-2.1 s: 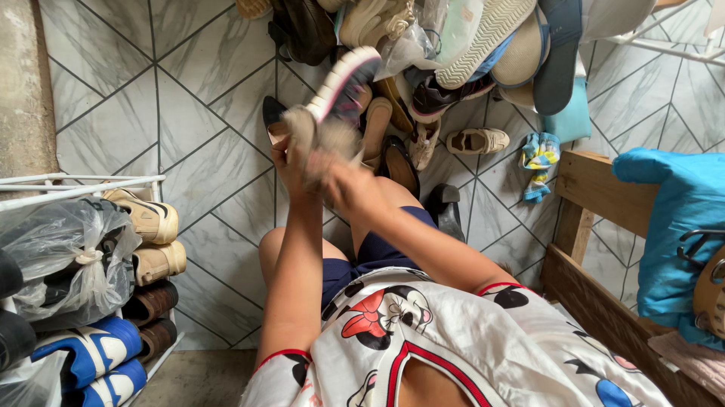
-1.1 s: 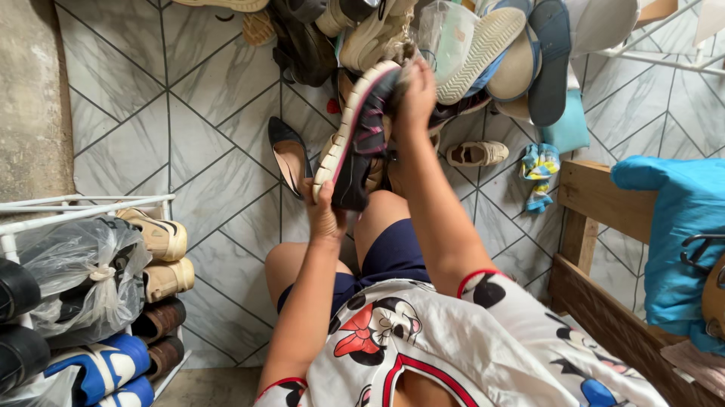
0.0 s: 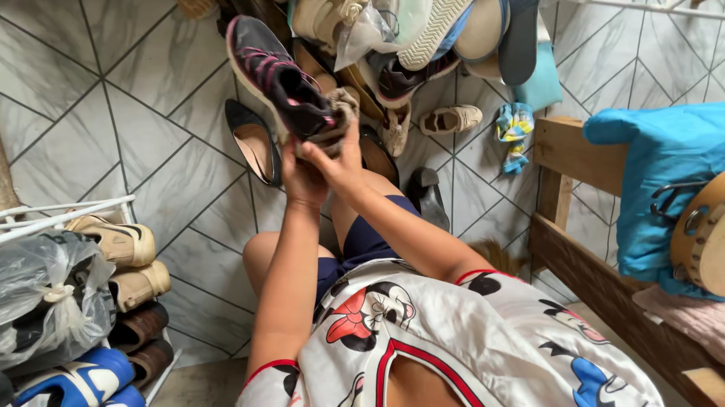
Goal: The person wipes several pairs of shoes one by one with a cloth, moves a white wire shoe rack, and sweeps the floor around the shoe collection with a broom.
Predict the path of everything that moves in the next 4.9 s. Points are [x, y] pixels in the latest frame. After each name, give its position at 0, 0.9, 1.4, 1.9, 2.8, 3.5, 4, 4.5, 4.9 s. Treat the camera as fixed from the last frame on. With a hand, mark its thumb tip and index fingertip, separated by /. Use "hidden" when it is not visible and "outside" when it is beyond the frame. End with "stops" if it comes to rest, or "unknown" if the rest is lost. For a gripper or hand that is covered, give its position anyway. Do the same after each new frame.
black sneaker with pink laces: [278, 79] outside outside hidden hidden hidden hidden hidden hidden
black sneaker with pink laces: [410, 77] [410, 77] [410, 77] [407, 78] [403, 80] [332, 113] [291, 110] [311, 114] [260, 86]
brownish-grey wiping cloth: [338, 119] [21, 270] outside outside [362, 109] [333, 213] [304, 166] [339, 51] [356, 178]
left hand: [289, 140]/[308, 120] [26, 295]/outside outside outside [355, 172]/[346, 146] [312, 167]/[311, 153] [283, 161]/[302, 149] [290, 158]/[318, 148] [257, 141]/[234, 116]
right hand: [311, 149]/[339, 112] [40, 293]/outside outside outside [359, 122]/[370, 94] [337, 209]/[321, 202] [316, 189]/[303, 158] [348, 56]/[338, 32] [359, 180]/[350, 162]

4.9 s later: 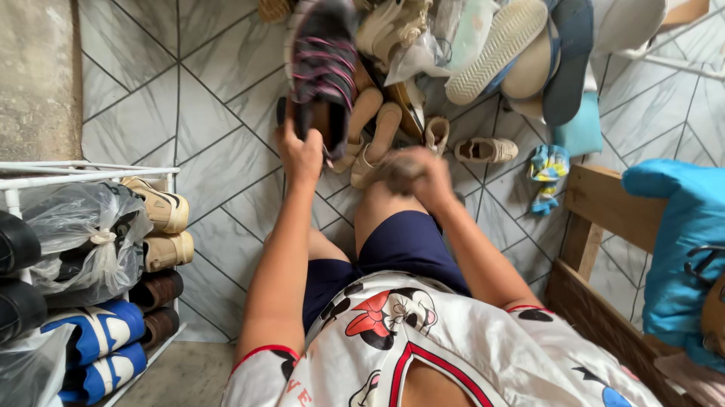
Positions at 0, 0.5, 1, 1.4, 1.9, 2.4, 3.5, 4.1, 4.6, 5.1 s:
black sneaker with pink laces: [322, 77] [355, 64] [340, 90] [317, 92] [279, 81] [268, 133] [320, 114] outside hidden hidden
brownish-grey wiping cloth: [397, 172] [304, 103] [393, 34] [395, 72] [392, 103] [357, 148] [387, 59] [227, 202] [70, 279] [206, 172]
left hand: [308, 126]/[290, 102] [320, 108]/[271, 79] [317, 141]/[303, 117] [297, 141]/[281, 123] [292, 148]/[281, 133] [285, 135]/[301, 117] [317, 156]/[310, 136] [216, 237]/[162, 272] outside [80, 201]/outside
right hand: [399, 175]/[394, 156] [329, 145]/[312, 134] [398, 59]/[394, 41] [427, 76]/[413, 69] [402, 110]/[386, 115] [380, 153]/[352, 123] [392, 79]/[388, 58] [167, 182]/[135, 138] [46, 284]/[44, 268] [194, 135]/[198, 161]

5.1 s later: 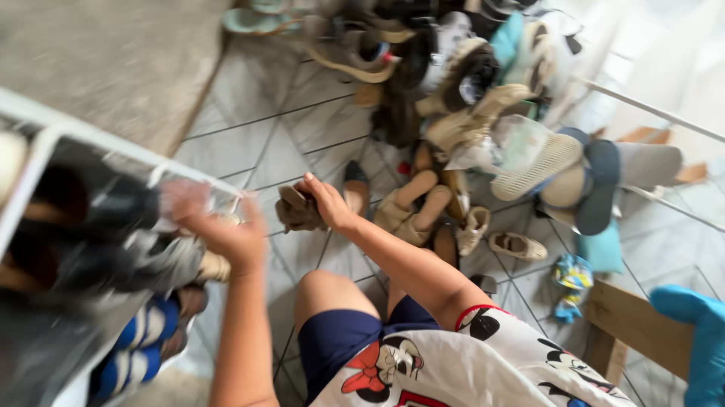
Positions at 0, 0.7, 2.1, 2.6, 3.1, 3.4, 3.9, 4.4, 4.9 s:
brownish-grey wiping cloth: [299, 208] hidden hidden [417, 192] [383, 179] [348, 217] [423, 161] [418, 229] [412, 240]
grey striped running shoe: [349, 51] [349, 51] [342, 180] [352, 203] [367, 225] [391, 206] [379, 160] [297, 168] [329, 186]
grey striped running shoe: [374, 14] [374, 14] [382, 185] [357, 207] stops
left hand: [235, 193]/[178, 196] [350, 165]/[317, 196] [343, 221]/[334, 219] [338, 247]/[305, 220] [359, 251]/[334, 225] [359, 243]/[326, 226] [355, 247]/[344, 212] [303, 214]/[321, 197] [331, 218]/[353, 205]
right hand: [306, 179]/[295, 198] [414, 114]/[415, 85] [353, 234]/[358, 210] [440, 190]/[436, 180] [403, 188]/[395, 179] [379, 238]/[370, 232] [412, 178]/[421, 147] [435, 248]/[439, 214] [431, 237]/[421, 219]

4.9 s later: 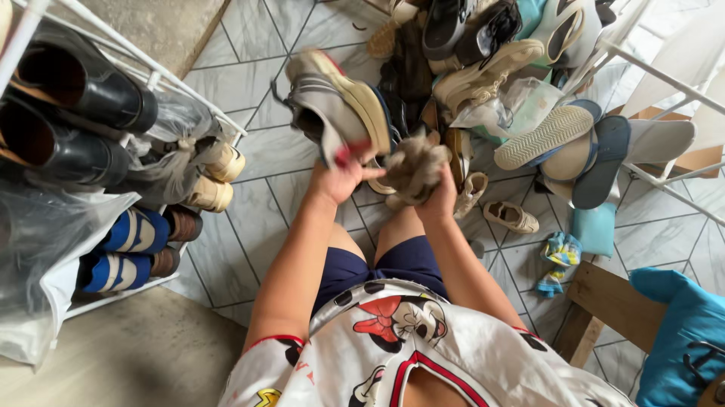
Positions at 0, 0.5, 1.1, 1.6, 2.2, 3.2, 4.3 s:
brownish-grey wiping cloth: [413, 167] [390, 197] [468, 95] [269, 195] outside [458, 193] [388, 145]
grey striped running shoe: [336, 111] [367, 90] [400, 137] [160, 126] outside hidden hidden
grey striped running shoe: [362, 131] [362, 131] [362, 131] [362, 131] [362, 131] [369, 131] [388, 95]
left hand: [334, 133]/[358, 126] [360, 156]/[361, 132] [352, 191]/[356, 154] [164, 243]/[121, 206] outside [399, 195]/[394, 170] [384, 164]/[359, 172]
right hand: [432, 165]/[424, 147] [408, 159]/[394, 153] [456, 99]/[460, 83] [262, 221]/[241, 144] outside [486, 187]/[467, 178] [402, 176]/[409, 157]

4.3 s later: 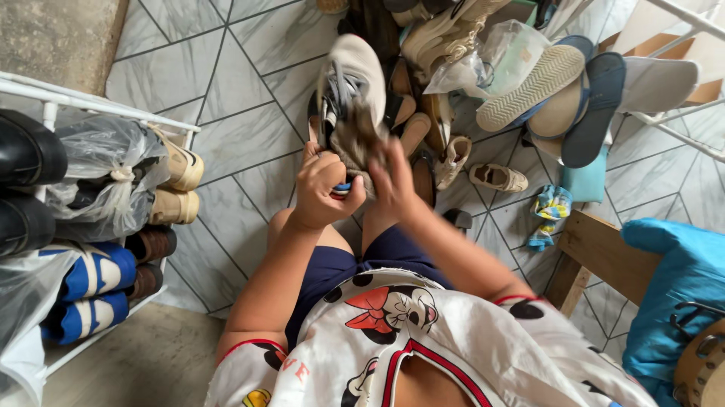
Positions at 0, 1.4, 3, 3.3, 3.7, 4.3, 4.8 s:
brownish-grey wiping cloth: [360, 136] [396, 171] outside [186, 134] [431, 153] [512, 162] [505, 161]
grey striped running shoe: [351, 107] [348, 54] hidden hidden hidden hidden hidden
black pointed flat shoe: [316, 119] [316, 119] [316, 119] [316, 119] [316, 119] [332, 142] [358, 145]
blue slipper with cream ribbed sole: [530, 88] [530, 88] [530, 88] [530, 88] [530, 88] [530, 88] [536, 128]
left hand: [359, 174]/[334, 186] [373, 101]/[357, 128] unknown
right hand: [380, 167]/[384, 144] [401, 156]/[384, 148] [45, 224]/[17, 206] [220, 130]/[223, 119] [437, 157]/[439, 154] [521, 156]/[513, 154] [525, 154]/[514, 151]

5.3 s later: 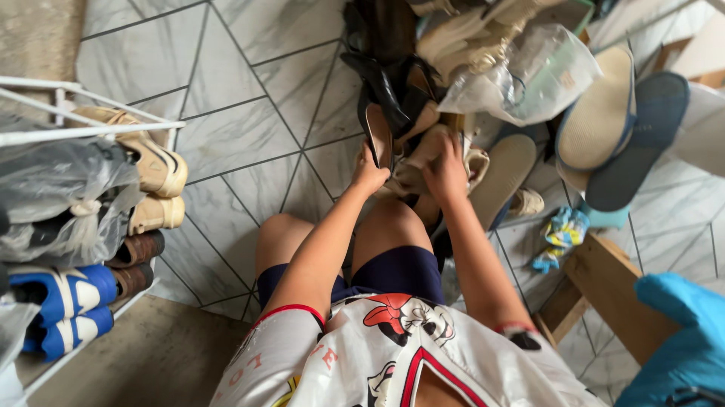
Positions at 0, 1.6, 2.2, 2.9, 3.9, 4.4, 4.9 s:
brownish-grey wiping cloth: [428, 156] [505, 193] stops
black pointed flat shoe: [376, 130] [438, 156] stops
white wire shoe rack with fabric shelves: [674, 57] outside outside outside outside [656, 206] [509, 139]
left hand: [378, 167]/[363, 136] [475, 200]/[477, 184] [647, 71]/[695, 34] [600, 87]/[633, 52] outside [517, 117]/[499, 64] [204, 325]/[276, 239]
right hand: [432, 167]/[447, 137] outside outside outside outside outside unknown

